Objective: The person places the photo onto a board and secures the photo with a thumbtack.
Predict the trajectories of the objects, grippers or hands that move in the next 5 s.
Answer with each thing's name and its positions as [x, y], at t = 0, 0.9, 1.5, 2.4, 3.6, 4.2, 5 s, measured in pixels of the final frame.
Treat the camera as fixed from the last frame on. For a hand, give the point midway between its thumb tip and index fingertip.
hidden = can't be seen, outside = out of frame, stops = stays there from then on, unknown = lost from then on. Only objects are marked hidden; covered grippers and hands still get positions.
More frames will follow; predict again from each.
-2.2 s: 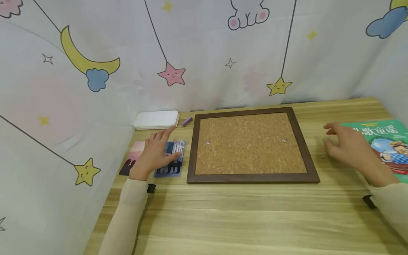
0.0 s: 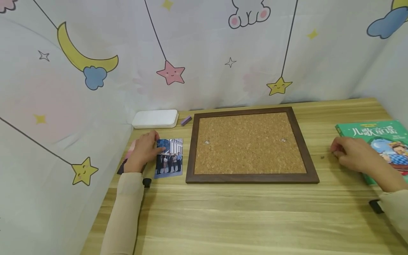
blue group photo of people by a building: [169, 158] [170, 144] [191, 141] [240, 146] [263, 139] [268, 137] [268, 139]
small metal thumbtack: [331, 152] [320, 137] [313, 133] [300, 133] [293, 130] [290, 129] [290, 125]
left hand: [160, 143] [159, 124] [179, 121] [226, 127] [250, 120] [253, 120] [252, 123]
right hand: [327, 152] [315, 138] [308, 134] [296, 133] [289, 130] [286, 130] [286, 127]

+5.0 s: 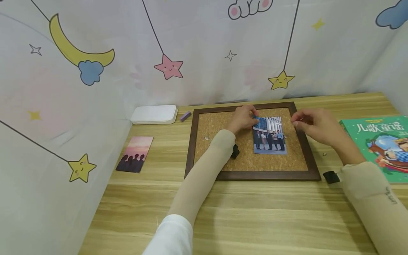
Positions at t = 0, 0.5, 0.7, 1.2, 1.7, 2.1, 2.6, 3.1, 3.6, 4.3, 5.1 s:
small metal thumbtack: [291, 122] [280, 121] [277, 120] [273, 117] [267, 119] stops
right hand: [288, 123] [277, 121] [273, 119] [268, 117] [263, 120] [262, 122] [263, 122] stops

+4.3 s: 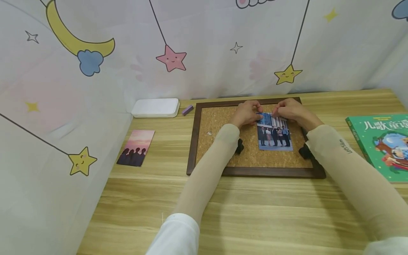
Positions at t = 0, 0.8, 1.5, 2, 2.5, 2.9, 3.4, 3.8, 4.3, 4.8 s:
left hand: [257, 115] [257, 115] [257, 116] [257, 116] [257, 116] [257, 116] [257, 116] [257, 116] [254, 114] [211, 106]

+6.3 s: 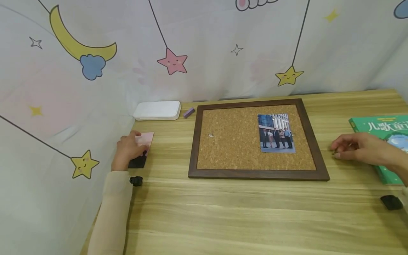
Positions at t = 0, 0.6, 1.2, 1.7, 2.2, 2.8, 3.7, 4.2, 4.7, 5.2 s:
pink sunset silhouette photo: [140, 149] [142, 150] [146, 148] [166, 133] [195, 130] [219, 131] [230, 133] stops
small metal thumbtack: [333, 154] [332, 153] [332, 149] [322, 138] [307, 130] [295, 125] [281, 116] [258, 108] [238, 113] [231, 121]
left hand: [142, 139] [138, 140] [135, 133] [153, 120] [181, 116] [206, 116] [218, 120] stops
right hand: [326, 151] [326, 152] [324, 147] [317, 136] [301, 130] [290, 125] [276, 116] [254, 108] [234, 113] [229, 121]

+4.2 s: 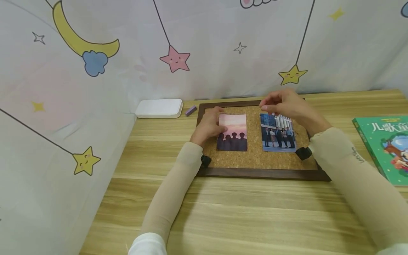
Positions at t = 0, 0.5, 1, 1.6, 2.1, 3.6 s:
small metal thumbtack: [260, 107] [241, 112] [233, 120] stops
right hand: [257, 107] [236, 111] [231, 120] stops

